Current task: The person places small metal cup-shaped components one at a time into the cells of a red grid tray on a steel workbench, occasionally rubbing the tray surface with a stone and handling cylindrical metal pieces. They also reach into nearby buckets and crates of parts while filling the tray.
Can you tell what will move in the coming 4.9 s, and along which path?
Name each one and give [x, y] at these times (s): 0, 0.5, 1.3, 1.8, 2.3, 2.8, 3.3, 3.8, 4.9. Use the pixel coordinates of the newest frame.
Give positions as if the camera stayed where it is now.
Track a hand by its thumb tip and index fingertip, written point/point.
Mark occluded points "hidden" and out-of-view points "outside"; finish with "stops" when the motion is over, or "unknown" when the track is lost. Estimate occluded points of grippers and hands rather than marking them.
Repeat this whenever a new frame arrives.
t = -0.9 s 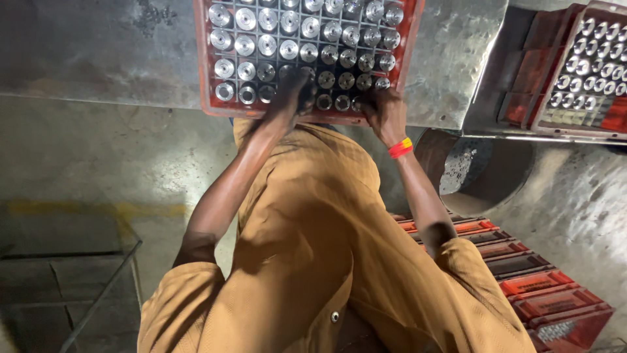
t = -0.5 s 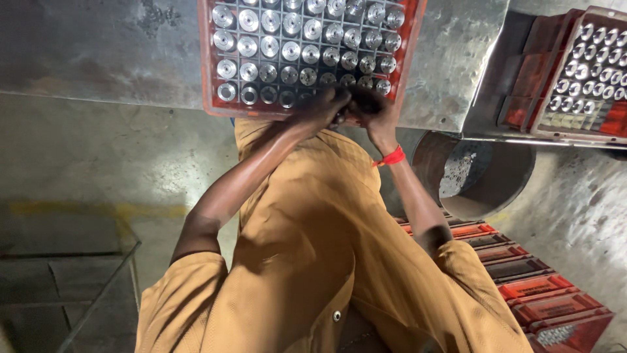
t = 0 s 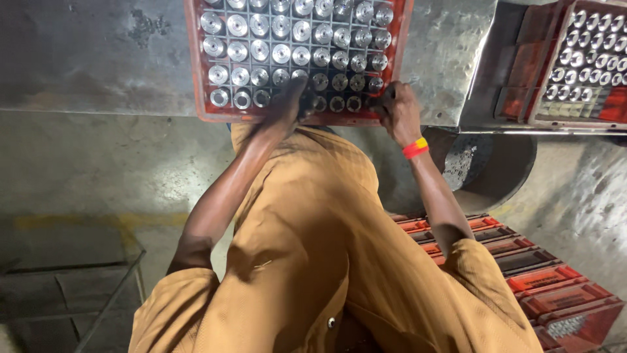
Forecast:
handful of small dark metal cups: [305, 100] [305, 98] [222, 105] [239, 100] [251, 92] [254, 97] [271, 90] [265, 92] [288, 84]
small metal cup: hidden hidden hidden [260, 68] [248, 71] stops
left hand: [304, 77]/[311, 88] [300, 84]/[300, 80] [212, 90]/[220, 81] [228, 85]/[239, 87] [242, 78]/[250, 86] [238, 82]/[248, 84] [267, 75]/[275, 77] [255, 73]/[263, 81] [295, 76]/[293, 66]
right hand: [373, 111]/[380, 103] [336, 93]/[337, 79] [226, 60]/[229, 54] [271, 71]/[261, 60] [262, 67]/[258, 60] [285, 67]/[279, 62] [284, 84]/[279, 77] [299, 69]/[296, 61] [308, 76]/[306, 70]

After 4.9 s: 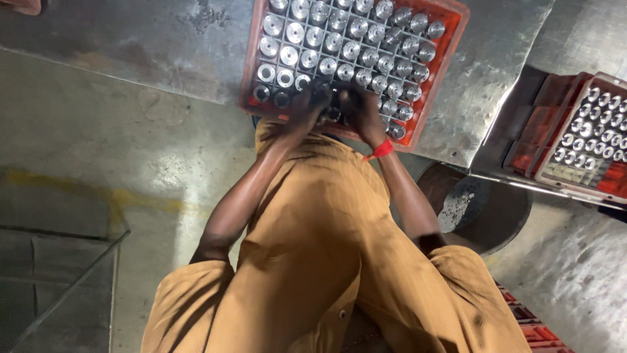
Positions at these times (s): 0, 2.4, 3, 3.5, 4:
handful of small dark metal cups: [318, 98] [289, 92] [284, 83] [287, 84] [330, 85]
bunch of small dark metal parts: hidden outside outside outside [363, 51]
left hand: [327, 93]/[326, 83] [298, 89]/[299, 86] [293, 76]/[296, 73] [297, 79]/[300, 76] [324, 73]/[337, 72]

